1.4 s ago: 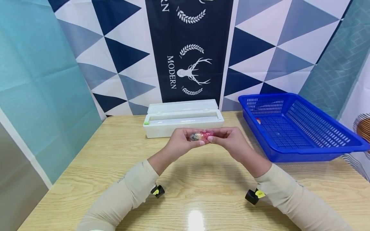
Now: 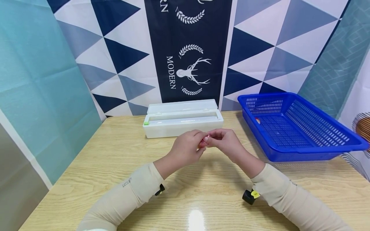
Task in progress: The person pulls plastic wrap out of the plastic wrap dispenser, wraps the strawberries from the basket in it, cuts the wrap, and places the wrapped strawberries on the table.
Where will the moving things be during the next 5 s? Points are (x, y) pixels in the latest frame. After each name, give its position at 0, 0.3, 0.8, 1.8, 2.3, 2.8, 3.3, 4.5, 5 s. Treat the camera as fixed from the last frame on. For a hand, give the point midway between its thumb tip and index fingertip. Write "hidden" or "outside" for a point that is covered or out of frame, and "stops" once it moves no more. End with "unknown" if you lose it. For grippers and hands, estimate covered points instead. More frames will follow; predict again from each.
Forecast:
plastic-wrapped strawberry: (202, 142) (201, 140) (193, 138) (163, 139) (148, 139) (135, 138) (125, 144) (120, 151) (119, 150)
left hand: (212, 142) (210, 141) (202, 140) (172, 141) (158, 141) (144, 139) (132, 146) (132, 139) (149, 126)
right hand: (210, 138) (209, 137) (213, 134) (225, 135) (228, 136) (229, 138) (227, 138) (226, 136) (226, 131)

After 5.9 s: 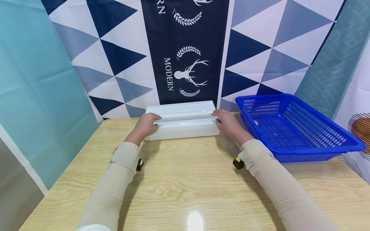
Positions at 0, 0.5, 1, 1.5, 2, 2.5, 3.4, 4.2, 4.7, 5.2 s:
clear plastic wrap sheet: (185, 123) (185, 121) (186, 120) (183, 118) (184, 115) (184, 113) (185, 110) (184, 106) (184, 104) (184, 102)
left hand: (165, 121) (166, 118) (170, 120) (160, 119) (162, 112) (162, 108) (161, 101) (158, 95) (156, 91) (155, 86)
right hand: (220, 117) (215, 117) (215, 114) (216, 113) (218, 111) (219, 107) (218, 100) (221, 93) (221, 88) (222, 83)

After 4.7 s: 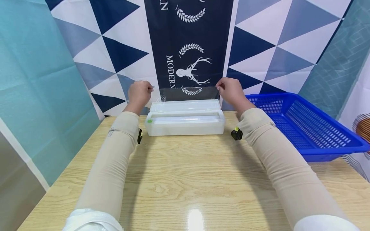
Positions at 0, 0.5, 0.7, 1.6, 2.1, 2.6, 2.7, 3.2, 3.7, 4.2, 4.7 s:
clear plastic wrap sheet: (186, 103) (186, 100) (186, 99) (186, 94) (187, 91) (187, 88) (187, 87) (186, 84) (186, 81) (186, 78) (189, 79)
left hand: (158, 89) (157, 84) (156, 82) (155, 72) (154, 66) (153, 59) (152, 58) (150, 52) (148, 44) (147, 37) (150, 40)
right hand: (224, 87) (225, 82) (226, 80) (228, 70) (230, 65) (231, 59) (231, 57) (231, 49) (232, 42) (235, 35) (246, 39)

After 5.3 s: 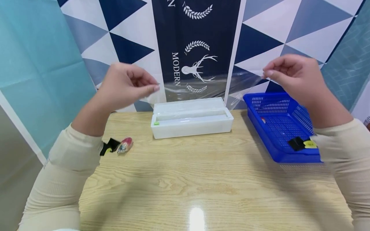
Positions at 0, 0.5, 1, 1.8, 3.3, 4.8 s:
clear plastic wrap sheet: (199, 96) (201, 140) (198, 160) stops
left hand: (163, 88) (168, 169) (171, 197) (173, 205) (203, 177) (202, 181)
right hand: (273, 72) (274, 145) (258, 183) (249, 183) (277, 116) (267, 122)

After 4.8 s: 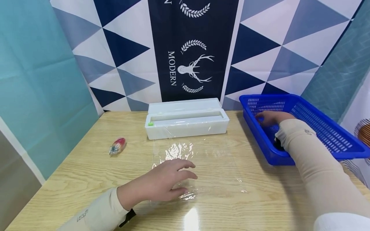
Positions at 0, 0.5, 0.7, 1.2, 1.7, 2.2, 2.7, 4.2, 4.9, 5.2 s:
clear plastic wrap sheet: (195, 164) (196, 164) (196, 164) (196, 165) (196, 165) (196, 166) (195, 166) (193, 157) (193, 165) (194, 166)
red and yellow strawberry: (260, 120) (260, 119) (260, 118) (263, 114) (270, 112) (258, 124) (226, 151) (191, 181) (198, 181) (198, 181)
left hand: (198, 184) (198, 185) (198, 185) (198, 185) (200, 187) (200, 185) (197, 183) (195, 184) (179, 202) (165, 211)
right hand: (263, 123) (263, 125) (264, 124) (268, 116) (274, 113) (260, 126) (229, 155) (198, 187) (231, 192) (248, 196)

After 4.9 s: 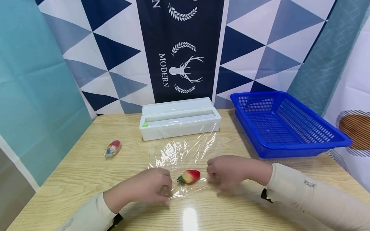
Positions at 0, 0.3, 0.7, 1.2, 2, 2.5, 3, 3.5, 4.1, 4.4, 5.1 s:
clear plastic wrap sheet: (187, 162) (188, 163) (189, 163) (189, 163) (189, 159) (189, 157) (189, 158) (189, 158) (188, 157) (188, 152) (187, 149)
left hand: (175, 198) (162, 207) (158, 205) (158, 201) (158, 190) (157, 179) (157, 181) (152, 181) (176, 179) (191, 179) (196, 175)
right hand: (223, 186) (239, 188) (244, 186) (242, 182) (242, 176) (237, 168) (235, 170) (241, 168) (216, 174) (203, 179) (201, 174)

